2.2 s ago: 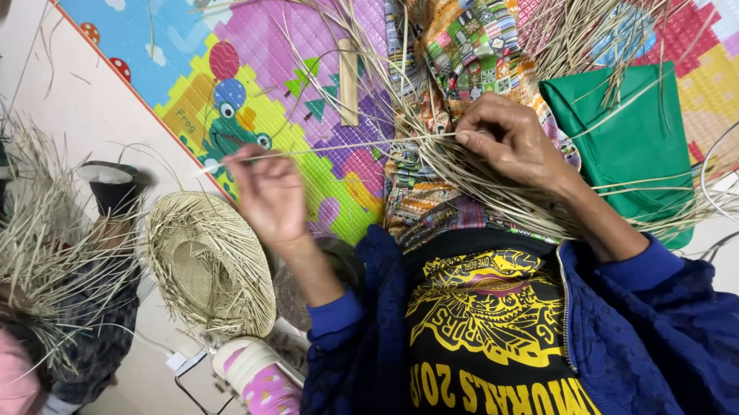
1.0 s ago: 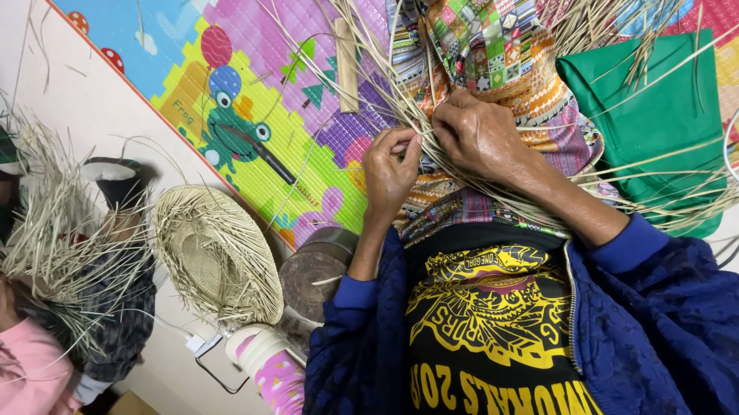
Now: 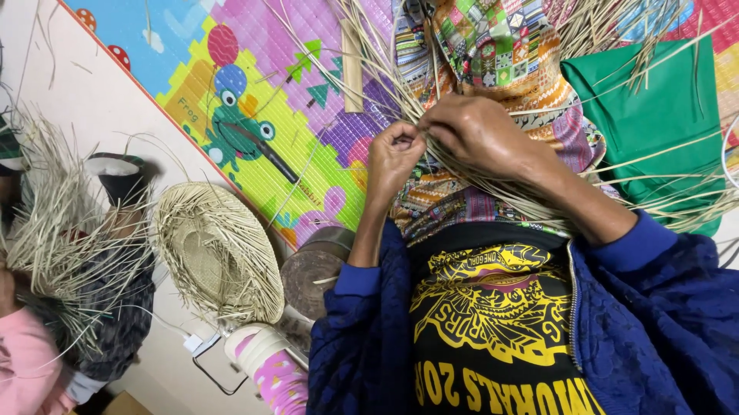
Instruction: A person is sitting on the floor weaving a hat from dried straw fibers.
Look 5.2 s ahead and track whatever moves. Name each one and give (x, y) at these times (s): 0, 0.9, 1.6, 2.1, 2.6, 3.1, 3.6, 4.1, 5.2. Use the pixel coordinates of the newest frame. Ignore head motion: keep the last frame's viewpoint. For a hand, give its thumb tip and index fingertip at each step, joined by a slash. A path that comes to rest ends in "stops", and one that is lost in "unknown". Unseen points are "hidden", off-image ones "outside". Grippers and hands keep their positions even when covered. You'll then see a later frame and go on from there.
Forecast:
partly woven straw bundle: (425, 131) (426, 136) (427, 139) (429, 139) (428, 138) (434, 138) (440, 142) (441, 143) (435, 139)
left hand: (420, 143)/(419, 140) (425, 148)/(426, 144) (428, 149)/(430, 143) (431, 148)/(430, 144) (428, 153)/(430, 145) (437, 151)/(437, 146) (437, 150)/(436, 146) (440, 152)/(436, 148) (433, 154)/(430, 151)
right hand: (433, 127)/(427, 127) (432, 140)/(429, 133) (431, 152)/(434, 143) (436, 158)/(439, 154) (434, 163)/(437, 156) (445, 149)/(446, 143) (443, 153)/(452, 148) (446, 156)/(450, 141) (442, 149)/(445, 135)

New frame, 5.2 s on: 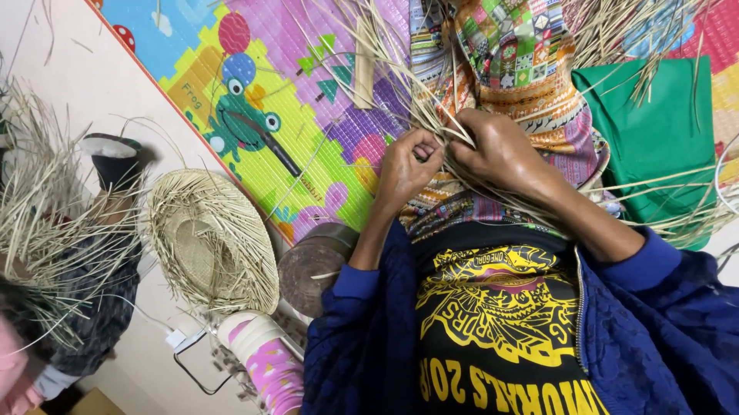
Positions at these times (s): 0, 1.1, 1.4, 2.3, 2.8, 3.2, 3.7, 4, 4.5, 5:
left hand: (441, 154)/(437, 150) (448, 152)/(442, 150) (446, 154)/(445, 148) (448, 150)/(449, 145) (451, 159)/(443, 157) (453, 161)/(444, 160) (451, 159)/(448, 160) (450, 158)/(444, 159) (448, 150)/(447, 146) (430, 141)/(433, 139)
right hand: (453, 149)/(457, 136) (454, 168)/(455, 164) (468, 169)/(467, 167) (458, 158)/(469, 163) (476, 144)/(471, 131) (460, 151)/(461, 143) (469, 154)/(453, 141) (466, 145)/(455, 137) (471, 147)/(464, 152) (465, 162)/(457, 164)

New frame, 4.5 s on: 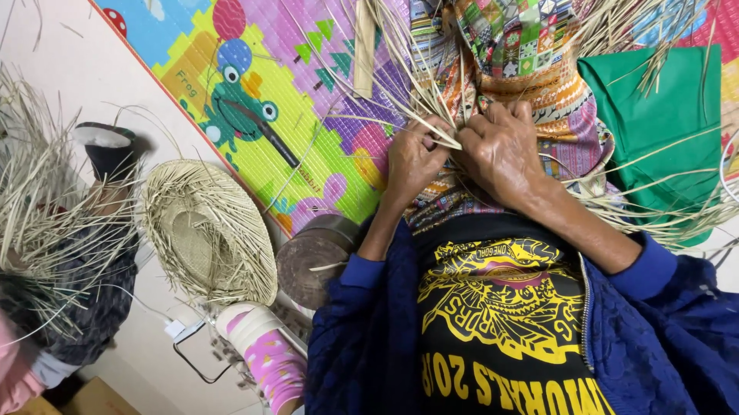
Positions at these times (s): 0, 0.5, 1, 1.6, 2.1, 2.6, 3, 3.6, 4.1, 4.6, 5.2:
partly woven straw bundle: (453, 141) (448, 142) (449, 138) (452, 130) (453, 132) (459, 123) (458, 118) (458, 115) stops
left hand: (451, 140)/(450, 135) (432, 130)/(436, 128) (443, 140)/(442, 140) (445, 130)/(439, 136) (437, 126)/(439, 125) (307, 91)/(316, 93) (440, 138)/(439, 120) (440, 112)/(443, 107) (439, 131)/(448, 112) (445, 130)/(447, 109) (438, 125)/(436, 100)
right hand: (475, 136)/(467, 141) (468, 152)/(460, 154) (464, 155)/(451, 149) (576, 103)/(614, 72) (463, 155)/(472, 159) (463, 141)/(473, 148) (462, 138)/(471, 142) (454, 144)/(470, 136) (472, 117)/(482, 111) (474, 105)/(481, 108) (461, 127)/(472, 121)

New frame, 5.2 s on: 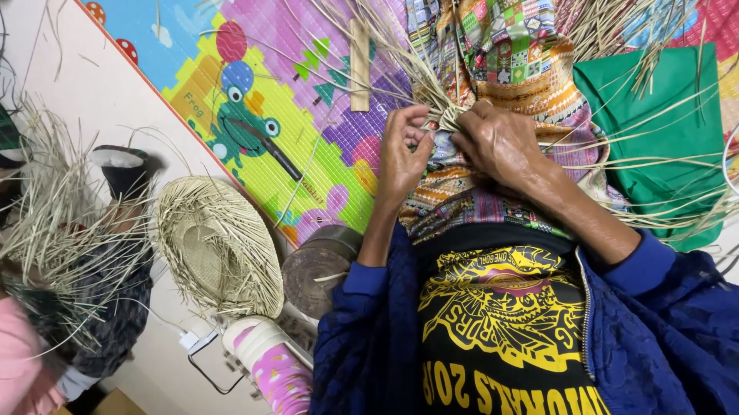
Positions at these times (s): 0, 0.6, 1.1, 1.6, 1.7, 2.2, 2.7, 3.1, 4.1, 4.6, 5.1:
partly woven straw bundle: (448, 119) (444, 119) (445, 119) (446, 118) (446, 120) (444, 122) (458, 131) (462, 130) (461, 133) (464, 133) (451, 128)
pile of loose straw fibers: (606, 23) (606, 23) (606, 23) (606, 23) (606, 23) (606, 23) (606, 23) (606, 23) (606, 23) (606, 23) outside
left hand: (430, 133)/(427, 108) (435, 135)/(437, 129) (438, 125)/(438, 136) (440, 125)/(436, 122) (440, 121)/(438, 124) (434, 123)/(433, 126) (439, 127)/(431, 130) (446, 131)/(436, 134) (441, 129)/(432, 138) (440, 130)/(431, 142) (434, 128)/(426, 141)
right hand: (453, 134)/(464, 127) (453, 131)/(458, 135) (458, 133)/(460, 137) (457, 130)/(458, 138) (457, 131)/(460, 139) (565, 226)/(579, 215) (588, 162)/(591, 147) (648, 158)/(648, 153) (717, 41)/(718, 49) (619, 19)/(648, 37) outside

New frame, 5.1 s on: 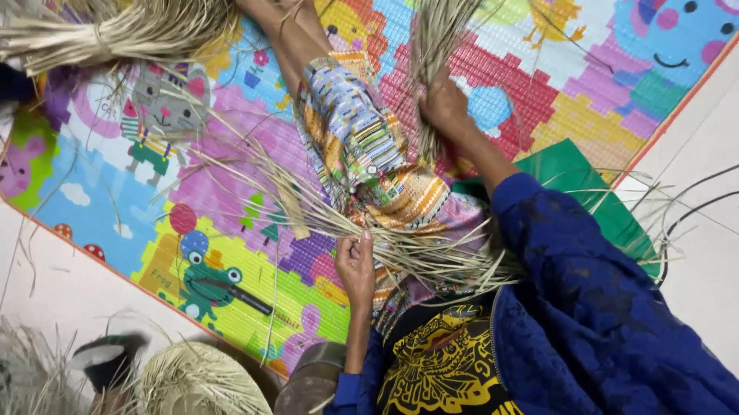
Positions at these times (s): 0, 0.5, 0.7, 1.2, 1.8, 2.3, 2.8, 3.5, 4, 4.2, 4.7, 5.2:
pile of loose straw fibers: (436, 52) (433, 87) stops
single straw strand: hidden hidden hidden hidden hidden hidden (448, 112) (358, 260) (351, 262) (353, 264) (281, 322) (359, 226)
left hand: (367, 235)/(366, 245) (361, 236)/(365, 240) (359, 236)/(364, 242) (341, 245)/(346, 246) (334, 252)/(338, 250) (333, 252)/(339, 249) (333, 255)/(340, 253) (355, 269)/(350, 258) (342, 269)/(345, 268) (347, 288)/(350, 284) outside (329, 254)/(322, 229)
right hand: (427, 96)/(439, 73) (482, 84)/(490, 81) (468, 126)/(465, 126) (452, 141)/(451, 139) (441, 140)/(443, 140) (425, 133)/(443, 135) (443, 112)/(438, 113) (368, 267)/(359, 250) (357, 253)/(360, 253) (360, 239)/(362, 238) (403, 137)/(408, 142) (369, 230)/(370, 227)

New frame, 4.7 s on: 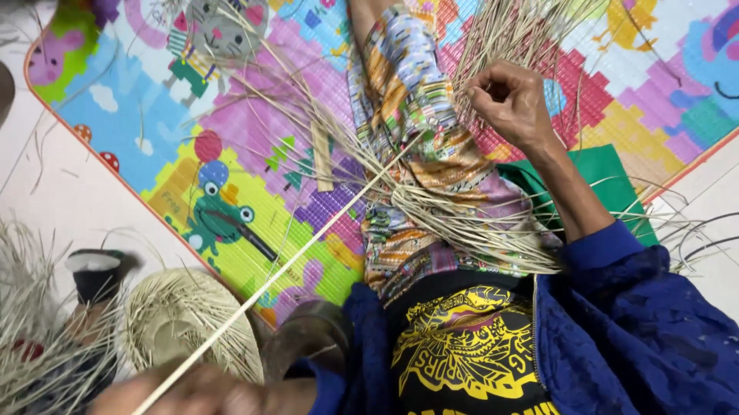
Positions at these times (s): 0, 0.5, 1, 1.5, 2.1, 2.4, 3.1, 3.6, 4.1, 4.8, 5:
single straw strand: (309, 246) (403, 171) (397, 174) (380, 179) (358, 186) (325, 185) (415, 187) (381, 210) (400, 209) (428, 208) (435, 184)
left hand: (171, 367)/(168, 374) (369, 191)/(366, 164) (320, 232)/(348, 239) (280, 203)/(286, 198) (307, 222)/(323, 229) (159, 296)/(181, 299) (406, 220)/(425, 214) (302, 263)/(310, 248) (163, 293)/(167, 302) (407, 242)/(426, 234) (376, 236)/(387, 227)
right hand: (470, 92)/(474, 97) (412, 178)/(414, 175) (487, 116)/(482, 117) (513, 79)/(519, 59) (424, 149)/(410, 146) (508, 73)/(501, 81) (428, 210)/(399, 207) (466, 168)/(456, 174) (604, 81)/(590, 79) (443, 217)/(418, 205) (480, 146)/(466, 155)

